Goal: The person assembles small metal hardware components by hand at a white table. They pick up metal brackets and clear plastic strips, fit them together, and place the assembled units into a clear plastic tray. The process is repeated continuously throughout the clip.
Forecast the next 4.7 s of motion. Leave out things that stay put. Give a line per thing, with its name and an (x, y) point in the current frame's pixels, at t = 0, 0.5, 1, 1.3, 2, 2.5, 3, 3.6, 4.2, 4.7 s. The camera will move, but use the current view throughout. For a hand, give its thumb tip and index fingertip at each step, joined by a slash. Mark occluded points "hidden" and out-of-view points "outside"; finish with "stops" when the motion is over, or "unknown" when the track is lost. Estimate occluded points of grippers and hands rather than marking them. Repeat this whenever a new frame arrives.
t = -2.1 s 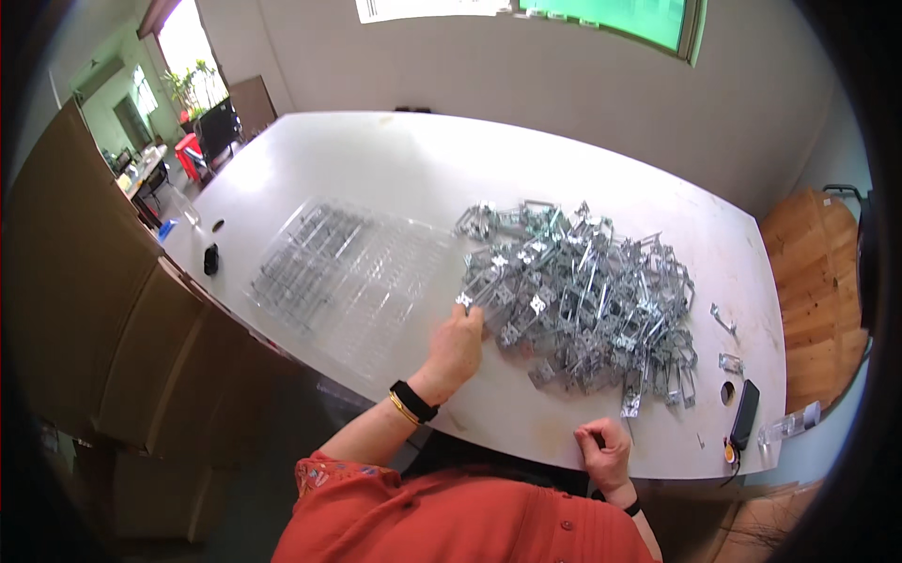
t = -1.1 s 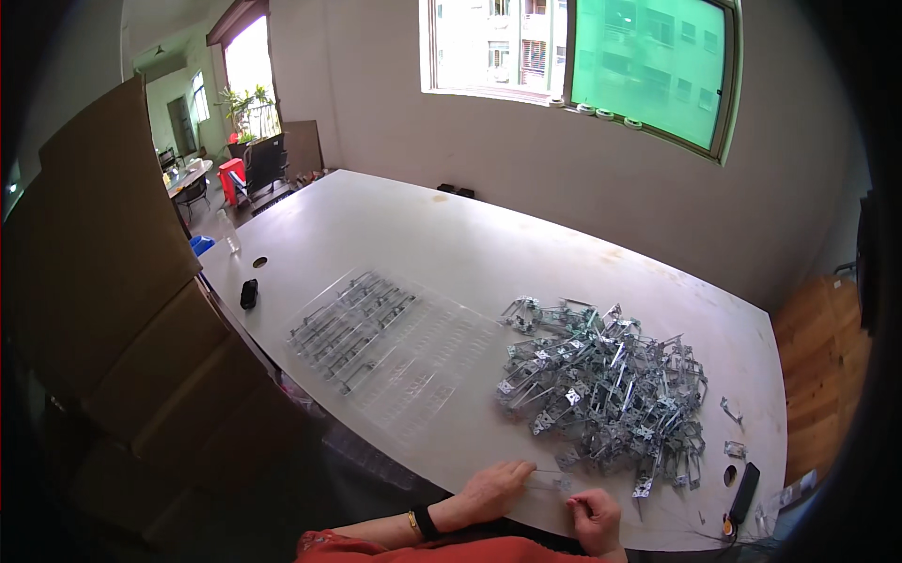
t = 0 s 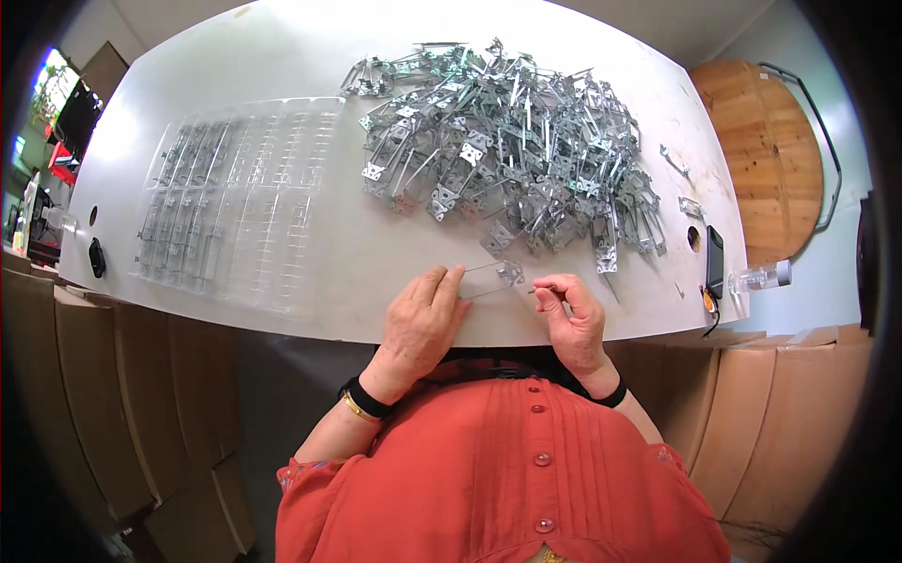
right hand: (539, 293)/(539, 284) (531, 281)/(534, 273) (525, 284)/(530, 280) (526, 285)/(531, 281) (525, 287)/(533, 282) (521, 286)/(530, 284) (521, 288)/(530, 285) (526, 287)/(535, 284) (533, 283)/(535, 274) (529, 278)/(532, 269)

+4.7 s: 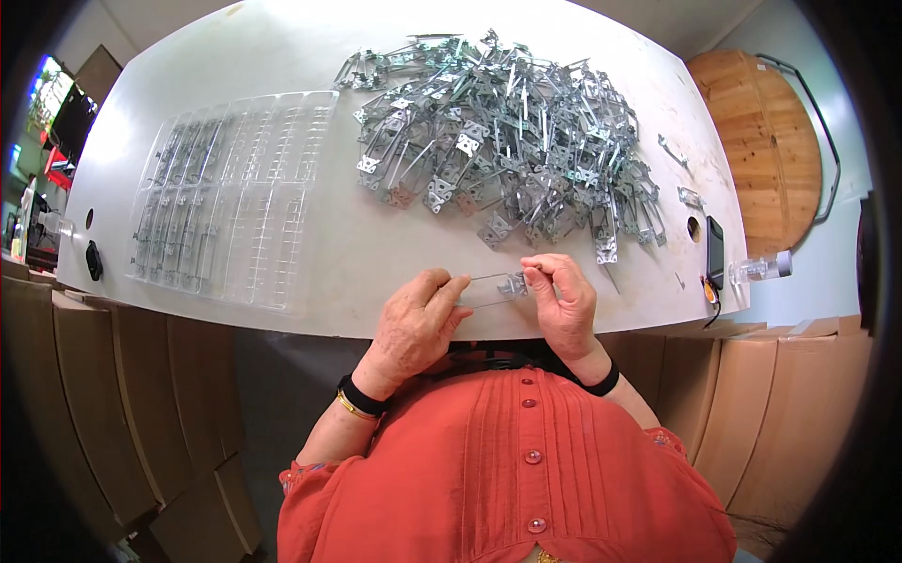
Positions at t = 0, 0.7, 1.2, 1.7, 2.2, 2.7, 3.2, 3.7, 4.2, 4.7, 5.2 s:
small metal pin tool: (523, 270) (519, 278) (519, 278) (518, 278) (516, 277) (521, 276) (541, 273) (553, 274) stops
right hand: (529, 270)/(531, 261) (525, 274)/(531, 271) (524, 273)/(531, 269) (521, 273)/(530, 270) (521, 271)/(531, 269) (526, 271)/(536, 271) (547, 268)/(551, 265) (564, 264)/(559, 266) (568, 268)/(565, 268) stops

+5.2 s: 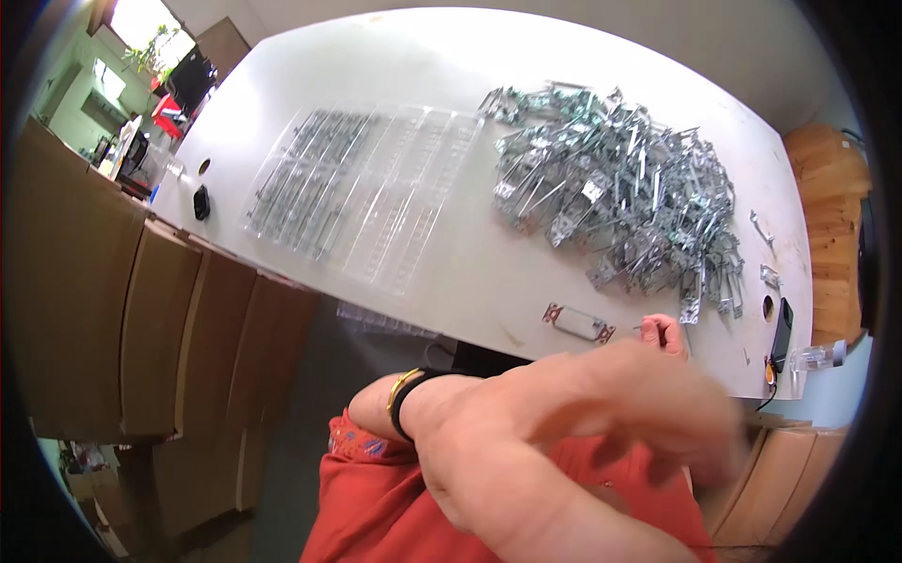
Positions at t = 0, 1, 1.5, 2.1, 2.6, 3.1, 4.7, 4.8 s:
metal frame bracket: (578, 324) (578, 324) (578, 324) (587, 311) (594, 300) (565, 310) stops
small metal pin tool: (638, 328) (642, 322) (638, 332) (629, 328) (628, 328) (622, 324) (600, 323) (600, 323)
right hand: (646, 323)/(645, 325) (653, 319)/(651, 316) (644, 323)/(642, 323) (636, 324)/(638, 322) (635, 325)/(637, 324) (628, 325)/(630, 321) (599, 327)/(607, 324) (599, 327)/(607, 324)

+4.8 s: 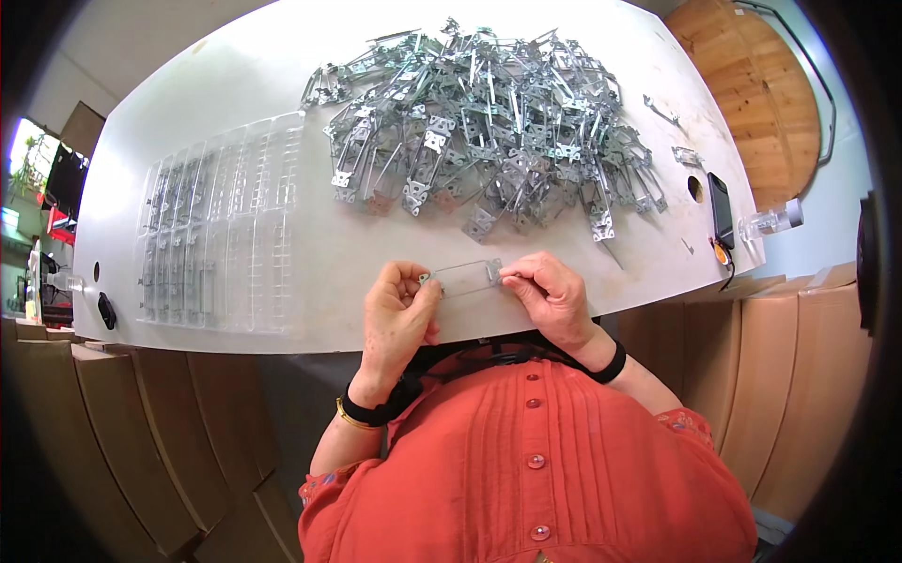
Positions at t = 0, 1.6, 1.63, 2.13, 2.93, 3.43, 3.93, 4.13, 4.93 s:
small metal pin tool: (503, 276) (507, 268) (508, 268) (503, 268) (501, 270) (502, 272) (499, 274) (514, 268) (522, 265)
right hand: (504, 281)/(511, 275) (516, 269)/(514, 259) (516, 269)/(514, 259) (508, 267)/(513, 262) (506, 268)/(510, 263) (506, 270)/(510, 266) (503, 270)/(514, 265) (521, 261)/(521, 262) (527, 256)/(527, 255)

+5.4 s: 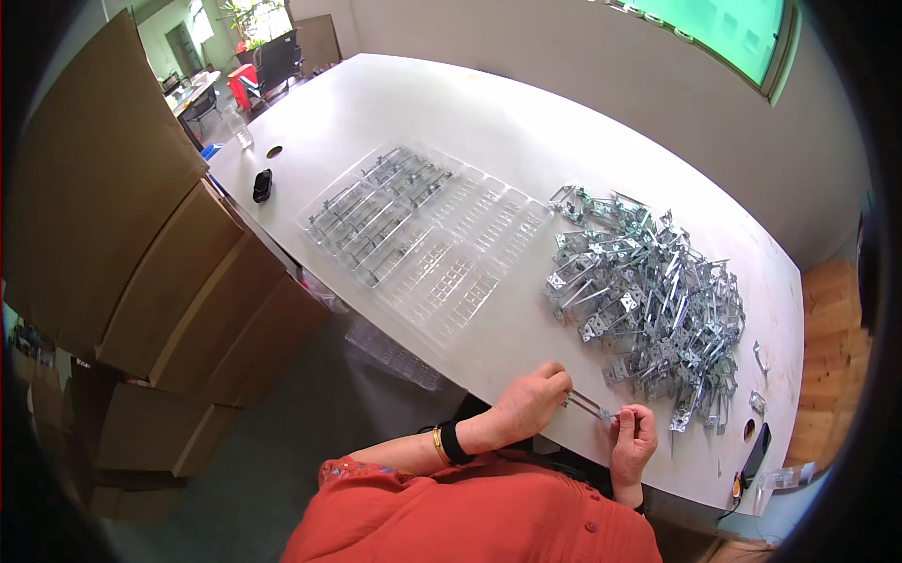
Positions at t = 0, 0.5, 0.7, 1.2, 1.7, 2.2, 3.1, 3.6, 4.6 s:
metal frame bracket: (585, 404) (551, 389) (543, 387) (547, 388) (456, 274) (404, 235) (406, 240) (411, 241) hidden
left hand: (563, 395)/(567, 389) (530, 371)/(532, 369) (514, 361)/(517, 357) (530, 378)/(528, 375) (425, 270)/(425, 273) (383, 232)/(382, 236) (390, 241)/(386, 243) (390, 245)/(388, 243) (612, 337)/(608, 326)

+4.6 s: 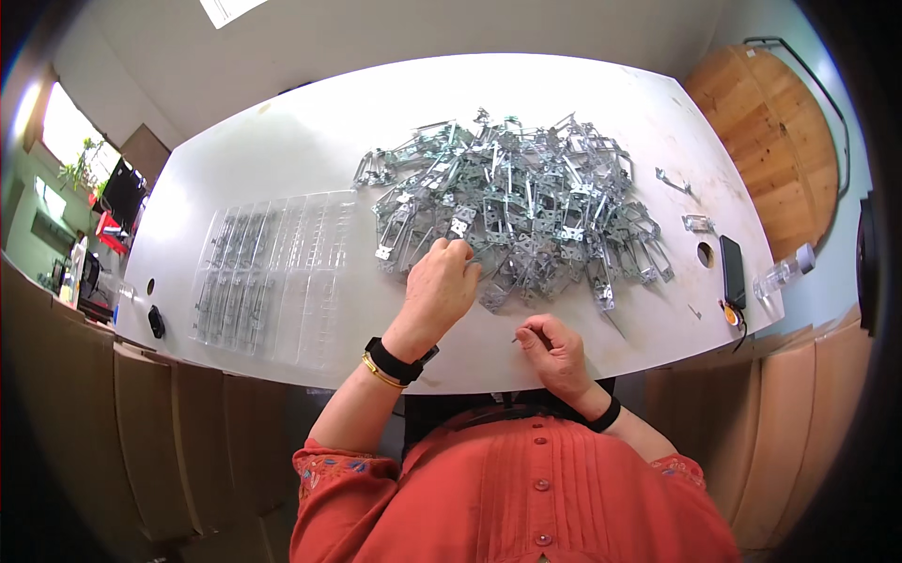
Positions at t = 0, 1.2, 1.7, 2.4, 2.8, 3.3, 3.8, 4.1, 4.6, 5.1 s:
metal frame bracket: hidden hidden (484, 276) (461, 316) (462, 347) (458, 341) (467, 353) stops
left hand: (473, 266)/(465, 257) (502, 288)/(484, 270) (490, 289)/(468, 269) (451, 337)/(435, 314) (452, 366)/(442, 340) (447, 362)/(438, 338) (452, 371)/(449, 344) stops

